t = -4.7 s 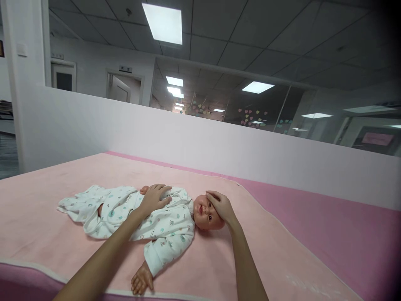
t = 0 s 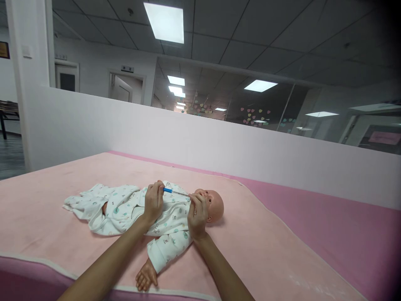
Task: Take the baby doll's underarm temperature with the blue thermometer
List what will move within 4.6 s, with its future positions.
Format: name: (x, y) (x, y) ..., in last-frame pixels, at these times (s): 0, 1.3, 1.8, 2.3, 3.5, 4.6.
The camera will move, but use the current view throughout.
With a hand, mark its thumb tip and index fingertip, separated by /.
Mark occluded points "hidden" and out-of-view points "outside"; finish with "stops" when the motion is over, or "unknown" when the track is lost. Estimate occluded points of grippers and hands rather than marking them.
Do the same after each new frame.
blue-tipped thermometer: (177, 192) (177, 195) (207, 206) (212, 242) (215, 239) (215, 239)
left hand: (161, 187)/(165, 189) (161, 189)/(166, 189) (170, 189)/(174, 188) (186, 211)/(188, 211) (178, 196)/(184, 194) (181, 200)/(185, 200)
right hand: (194, 202)/(189, 195) (193, 202)/(188, 194) (225, 217)/(219, 208) (228, 262)/(221, 262) (185, 202)/(180, 201) (187, 203)/(182, 197)

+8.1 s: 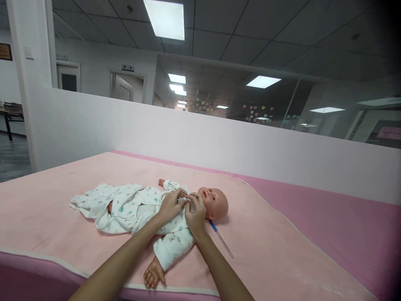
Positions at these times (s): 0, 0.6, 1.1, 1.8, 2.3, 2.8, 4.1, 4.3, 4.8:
left hand: (184, 200)/(188, 197) (184, 201)/(188, 200) (184, 200)/(189, 200) (183, 201)/(187, 201) (185, 200)/(187, 202) (185, 198)/(186, 201) (185, 198)/(188, 199) (185, 196)/(188, 197) (177, 202)/(179, 203)
right hand: (190, 202)/(184, 198) (191, 204)/(184, 198) (190, 204)/(185, 198) (185, 196)/(187, 190) (186, 197)/(189, 190) (192, 204)/(184, 200) (189, 202)/(184, 198) (189, 201)/(184, 197) (184, 204)/(181, 204)

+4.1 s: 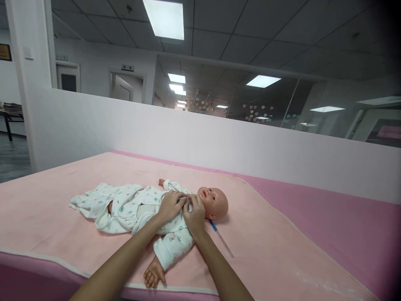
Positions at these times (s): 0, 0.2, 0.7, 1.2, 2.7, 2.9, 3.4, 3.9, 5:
left hand: (185, 198)/(188, 199) (185, 195)/(188, 197) (177, 201)/(179, 203) (175, 199)/(180, 197) (175, 201)/(179, 198) (175, 201)/(179, 196) (173, 200)/(177, 200) (176, 204)/(178, 201) (159, 206)/(163, 204)

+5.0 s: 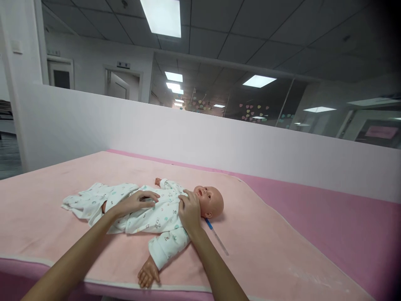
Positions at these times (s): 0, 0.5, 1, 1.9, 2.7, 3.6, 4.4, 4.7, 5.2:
blue-tipped thermometer: (217, 236) (217, 236) (217, 236) (217, 236) (217, 236) (217, 236) (187, 206) (175, 189) (205, 175)
left hand: (155, 205)/(158, 203) (154, 199)/(157, 199) (148, 213)/(149, 210) (153, 203)/(155, 203) (155, 200)/(156, 200) (153, 204)/(157, 203) (177, 192)/(174, 207) (163, 185)/(165, 197) (155, 179)/(165, 186)
right hand: (183, 200)/(177, 199) (163, 202)/(161, 202) (165, 202)/(161, 203) (163, 200)/(160, 201) (163, 199)/(162, 201) (165, 201)/(163, 198) (201, 201)/(198, 209) (182, 177)/(181, 182) (208, 168)/(203, 172)

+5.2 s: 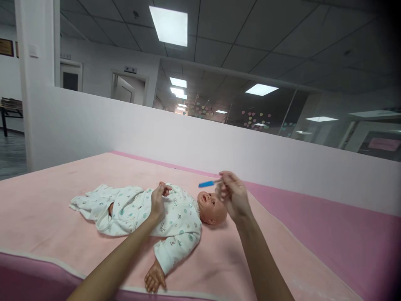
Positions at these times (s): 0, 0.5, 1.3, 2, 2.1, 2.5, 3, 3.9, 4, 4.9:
blue-tipped thermometer: (212, 182) (223, 238) (223, 243) stops
left hand: (162, 183)/(171, 191) (190, 208)/(191, 203) (185, 203)/(188, 203) (186, 203)/(192, 202) (186, 207)/(192, 202) (187, 206)/(193, 201) (188, 208)/(191, 204) (187, 208)/(192, 203) (187, 207)/(191, 202) (173, 199)/(178, 203)
right hand: (216, 176)/(210, 179) (233, 233)/(232, 235) (189, 198)/(182, 195) (191, 208)/(186, 199) stops

